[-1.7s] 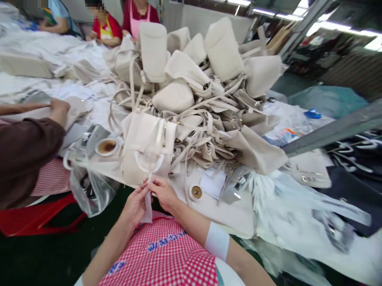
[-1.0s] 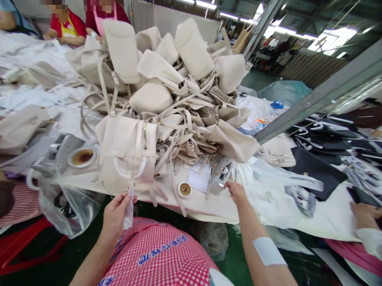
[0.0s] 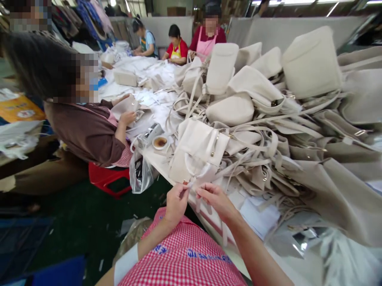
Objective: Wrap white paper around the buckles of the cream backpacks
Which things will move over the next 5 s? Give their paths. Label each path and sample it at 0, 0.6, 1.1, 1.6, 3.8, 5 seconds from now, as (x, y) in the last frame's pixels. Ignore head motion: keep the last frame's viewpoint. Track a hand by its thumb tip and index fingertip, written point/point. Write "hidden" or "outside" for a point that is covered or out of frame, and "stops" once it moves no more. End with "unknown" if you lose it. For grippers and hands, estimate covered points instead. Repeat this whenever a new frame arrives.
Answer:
white wrapping paper: (189, 188) (188, 187) (182, 204) (183, 210) hidden hidden
left hand: (190, 190)/(192, 191) (188, 193)/(192, 188) (189, 193)/(184, 193) (190, 196)/(188, 194) unknown
right hand: (195, 189)/(197, 195) (190, 187)/(191, 193) (185, 190)/(186, 185) (190, 187)/(183, 183) (228, 121)/(228, 124) (198, 127)/(201, 132)

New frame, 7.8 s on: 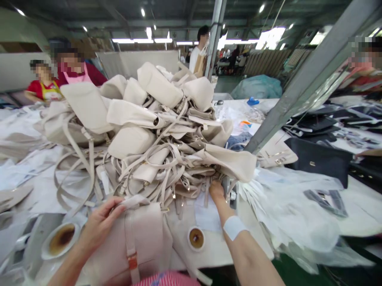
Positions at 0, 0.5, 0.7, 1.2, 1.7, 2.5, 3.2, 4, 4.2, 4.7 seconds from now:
cream backpack: (133, 245) (134, 220) (126, 247) (121, 258) (113, 257) (102, 261) (122, 269) (122, 262) (123, 259) (124, 252)
cream tag with buckled strap: hidden hidden (205, 187) (146, 222) (136, 221) (142, 226) (134, 235) (134, 231) (134, 232) (137, 226)
left hand: (127, 208)/(127, 209) (121, 207)/(124, 210) (124, 205)/(126, 206) (133, 206)/(133, 209) (124, 201)/(125, 204) (133, 226)/(142, 222) (134, 230)/(130, 232) (138, 237)/(133, 237) unknown
right hand: (208, 193)/(210, 189) (204, 178)/(204, 181) (206, 181)/(203, 183) (138, 242)/(143, 232) (128, 239)/(133, 237) (123, 233)/(130, 236) (133, 248)/(133, 233) (125, 240)/(134, 221) (128, 238)/(136, 220) (129, 239)/(136, 232)

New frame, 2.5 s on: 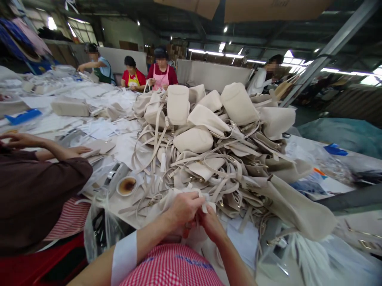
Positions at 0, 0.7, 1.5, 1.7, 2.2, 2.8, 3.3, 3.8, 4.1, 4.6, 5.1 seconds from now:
cream backpack: (173, 213) (186, 227) (181, 223) (181, 221) (181, 216) (182, 220) (181, 218) (183, 217) (184, 215) (180, 224) (175, 233)
cream tag with buckled strap: (206, 207) (198, 210) (195, 206) (196, 207) (196, 204) (199, 210) (201, 208) (195, 216) (191, 218) (185, 226) (187, 234)
left hand: (199, 203)/(204, 204) (198, 206)/(194, 206) (195, 213)/(191, 210) unknown
right hand: (193, 203)/(192, 209) (199, 218)/(196, 208) (194, 209)/(195, 199) (194, 209)/(195, 199) (194, 210)/(194, 208) (194, 214)/(196, 208) (196, 216)/(193, 213) (189, 232)/(185, 232) (187, 230)/(182, 230) (186, 234)/(182, 233) (197, 207)/(199, 206)

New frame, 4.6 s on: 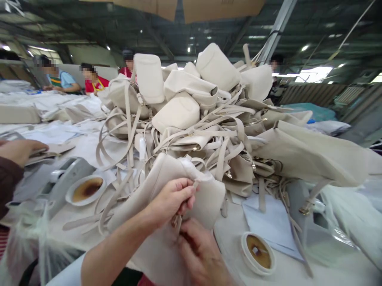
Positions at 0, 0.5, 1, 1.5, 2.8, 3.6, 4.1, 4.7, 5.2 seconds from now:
cream backpack: (167, 214) (159, 236) (161, 230) (161, 227) (142, 250) (150, 241) (152, 237) (153, 237) (155, 236)
cream tag with buckled strap: (178, 218) (184, 231) (178, 225) (180, 224) (187, 248) (188, 239) (187, 234) (188, 231) (189, 235)
white paper sheet: hidden hidden (269, 222) (269, 222) (217, 241) (222, 258) (219, 242) (219, 243) (234, 230)
left hand: (200, 188)/(197, 193) (199, 214)/(193, 216) (199, 210)/(192, 208) (200, 209)/(192, 207) (199, 237)/(197, 237) (199, 231)/(197, 230) (199, 224)/(197, 225) (200, 223)/(198, 223) (202, 222)/(199, 224)
right hand: (183, 235)/(176, 235) (193, 176)/(195, 179) (300, 238)/(282, 226) (265, 249)/(254, 237) (220, 244)/(226, 234) (231, 235)/(234, 230) (242, 231)/(244, 231) (241, 240)/(247, 245) (269, 215)/(273, 223)

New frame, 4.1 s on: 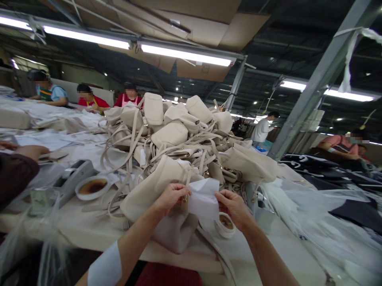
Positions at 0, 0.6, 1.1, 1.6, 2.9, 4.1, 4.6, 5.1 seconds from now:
cream tag with buckled strap: (185, 199) (185, 198) (186, 199) (186, 195) (184, 194) (188, 205) (187, 204) (187, 191)
white paper sheet: (203, 199) (203, 199) (212, 204) (225, 203) hidden hidden hidden hidden
white paper sheet: hidden hidden hidden hidden (239, 169) (200, 213) (203, 210) (195, 213)
left hand: (193, 190)/(191, 195) (193, 190)/(191, 194) (194, 188)/(192, 194) (193, 186)/(191, 191) (191, 185)/(189, 189) (194, 196)/(193, 201) (193, 195)/(192, 200) (188, 195)/(185, 201)
right hand: (215, 192)/(217, 199) (214, 197)/(218, 205) (230, 191)/(233, 197) (245, 204)/(239, 203) (239, 170)/(236, 173) (207, 192)/(210, 195) (206, 193)/(207, 191) (191, 187)/(192, 194)

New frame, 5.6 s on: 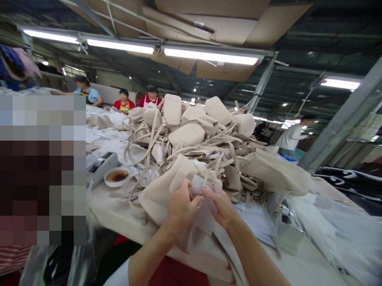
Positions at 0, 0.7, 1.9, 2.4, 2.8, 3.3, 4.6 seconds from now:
cream tag with buckled strap: (202, 188) (202, 192) (201, 200) (198, 202) (199, 195) (204, 185) (208, 188)
white paper sheet: (203, 199) (205, 203) (208, 212) (204, 209) (205, 206) (204, 206) (212, 193)
left hand: (202, 198)/(193, 188) (198, 200)/(202, 201) (203, 200)/(199, 183) (203, 198)/(195, 190) (196, 202)/(200, 198) (199, 190)/(202, 192) (218, 192)/(213, 199)
right hand: (202, 188)/(204, 182) (208, 182)/(207, 179) (204, 183)/(202, 173) (207, 175)/(199, 174) (205, 178)/(204, 174) (203, 180)/(203, 172) (207, 211)/(205, 195)

